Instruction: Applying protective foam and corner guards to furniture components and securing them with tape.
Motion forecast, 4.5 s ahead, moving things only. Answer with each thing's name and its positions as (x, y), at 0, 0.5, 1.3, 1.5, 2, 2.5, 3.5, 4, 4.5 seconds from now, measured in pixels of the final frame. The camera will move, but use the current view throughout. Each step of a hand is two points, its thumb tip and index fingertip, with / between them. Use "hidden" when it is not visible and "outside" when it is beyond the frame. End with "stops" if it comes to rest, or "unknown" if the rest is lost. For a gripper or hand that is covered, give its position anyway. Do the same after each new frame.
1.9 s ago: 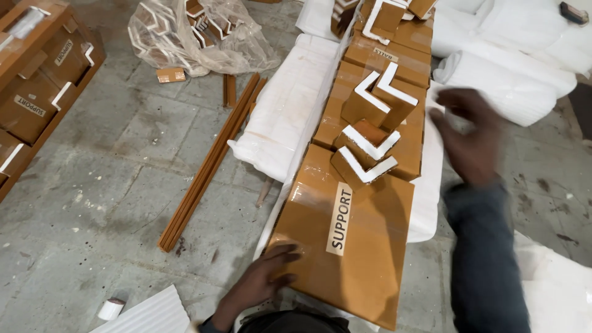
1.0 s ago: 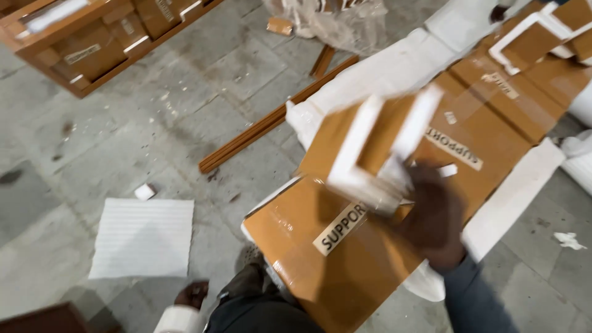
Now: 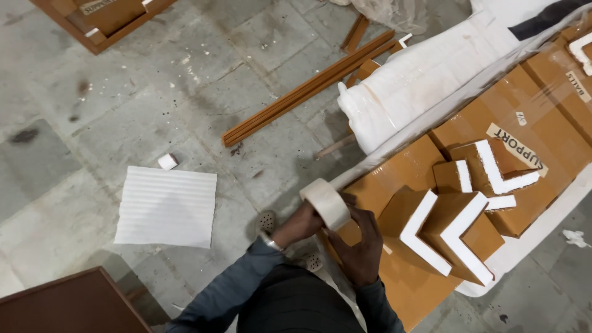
clear packing tape roll: (326, 203) (313, 179) (314, 165) (276, 155) (291, 157) (303, 170) (281, 154) (295, 158) (300, 166)
large foam-lined cardboard corner guard: (466, 235) (466, 235) (466, 235) (466, 235) (466, 235) (466, 235) (341, 210) (321, 203) (322, 202)
left hand: (334, 206)/(343, 192) (301, 177)/(301, 164) (281, 186)/(282, 191) (298, 220)/(299, 222) (304, 209)/(317, 213) (289, 175)/(299, 177) (279, 161)/(288, 166) (291, 163)/(299, 170) (291, 161)/(298, 169)
right hand: (324, 232)/(342, 208) (306, 205)/(320, 181) (312, 158)/(314, 146) (270, 140)/(273, 137) (280, 142)/(283, 140) (291, 152)/(294, 148) (398, 197)/(404, 183) (331, 197)/(347, 177) (313, 226)/(335, 184)

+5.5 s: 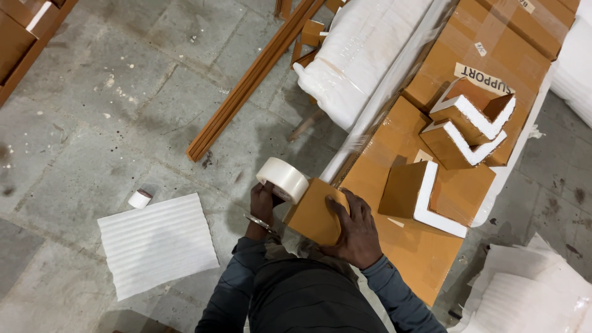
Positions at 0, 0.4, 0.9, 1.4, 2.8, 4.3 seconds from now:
clear packing tape roll: (282, 179) (261, 176) (294, 187) (314, 200) (487, 282) (490, 327)
large foam-lined cardboard corner guard: (317, 212) (317, 211) (318, 217) (331, 212) stops
large foam-lined cardboard corner guard: (419, 195) (419, 195) (419, 195) (419, 195) (393, 303) (404, 248)
left hand: (266, 179)/(277, 177) (252, 176)/(264, 175) (279, 190)/(288, 189) (315, 220)/(309, 206) (452, 323)/(428, 296) (442, 306)/(429, 294)
right hand: (318, 248)/(330, 198) (320, 249)/(329, 198) (322, 249)/(329, 198) (335, 211)/(337, 169) (484, 282)/(469, 272) (490, 316)/(477, 306)

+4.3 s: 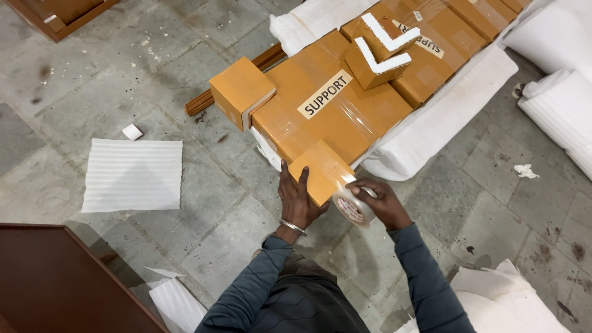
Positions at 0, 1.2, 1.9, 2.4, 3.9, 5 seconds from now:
clear packing tape roll: (354, 204) (356, 208) (348, 212) (348, 212) hidden (339, 219)
small foam-lined cardboard corner guard: (388, 34) (388, 34) (388, 34) (388, 34) (381, 29) (276, 221)
left hand: (328, 202)/(304, 164) (328, 207)/(309, 170) (326, 203)/(305, 166) (328, 200)/(301, 165) (395, 54)/(382, 14) (276, 239)/(266, 218)
right hand: (353, 189)/(348, 187) (355, 207)/(351, 192) (343, 207)/(343, 199) (345, 207)/(344, 199) (326, 218)/(333, 211) (338, 226)/(346, 217)

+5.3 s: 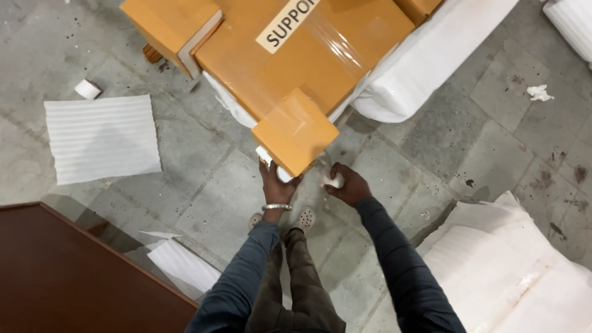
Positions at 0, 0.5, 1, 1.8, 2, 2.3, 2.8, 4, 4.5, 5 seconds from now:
clear packing tape roll: (332, 180) (321, 168) (322, 169) (324, 176) (324, 178) (326, 180) (325, 181) hidden hidden hidden
small foam-lined cardboard corner guard: (275, 165) (295, 166) (286, 166) (272, 165) (272, 168) (271, 163) (263, 158) hidden (260, 150) hidden
left hand: (305, 179)/(285, 155) (256, 157)/(271, 154) (277, 164)/(274, 157) (261, 158)/(268, 156) (259, 164)/(269, 168) (265, 156)/(274, 162) (266, 162)/(278, 153) (244, 164)/(260, 148) (270, 172)/(268, 161) (230, 142)/(229, 137)
right hand: (324, 188)/(334, 178) (313, 175)/(324, 165) (314, 176)/(326, 168) (315, 182)/(326, 174) (315, 183)/(325, 176) (314, 184)/(326, 177) (315, 186)/(326, 178) (296, 175)/(308, 161) (314, 169)/(319, 161) (370, 123)/(377, 115)

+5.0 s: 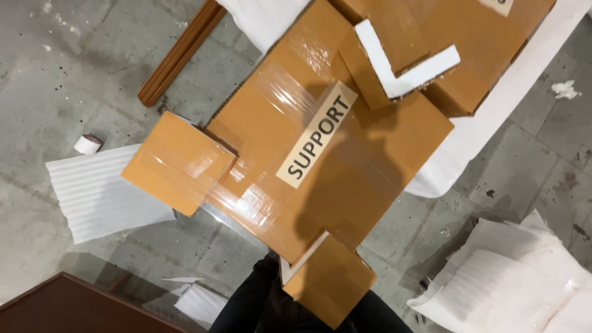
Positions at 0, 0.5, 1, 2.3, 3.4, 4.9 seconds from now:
clear packing tape roll: hidden hidden (185, 141) (188, 165) (191, 161) (188, 153)
small foam-lined cardboard corner guard: (396, 69) (396, 69) (396, 69) (174, 161) (184, 168) (155, 177)
left hand: (244, 227)/(243, 221) (191, 164)/(193, 162) (176, 141)/(183, 144) (186, 166)/(192, 172) (182, 159)/(189, 161) (180, 152)/(188, 152)
right hand: (393, 208)/(400, 199) (359, 241)/(367, 235) (478, 120)/(495, 117) (159, 152)/(146, 138) (139, 171)/(177, 162) (147, 172)/(159, 168)

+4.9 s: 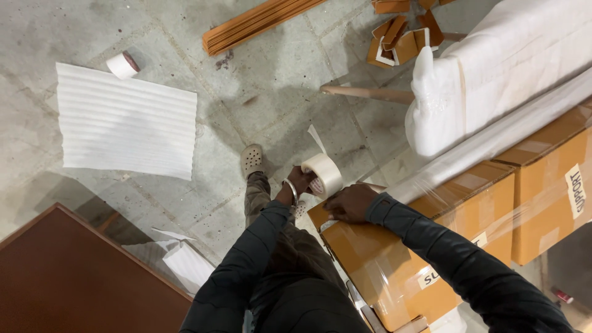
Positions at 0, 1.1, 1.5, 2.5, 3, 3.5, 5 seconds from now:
clear packing tape roll: (322, 175) (341, 185) (395, 229) outside outside outside (411, 288)
small foam-lined cardboard corner guard: (324, 217) (338, 195) stops
left hand: (317, 172)/(318, 170) (330, 171)/(331, 169) (342, 193)/(343, 173) (363, 237)/(371, 186) outside outside (408, 299)/(409, 292)
right hand: (330, 218)/(329, 210) (328, 170)/(320, 158) (379, 201)/(370, 199) outside/(460, 320) outside outside (398, 288)/(397, 284)

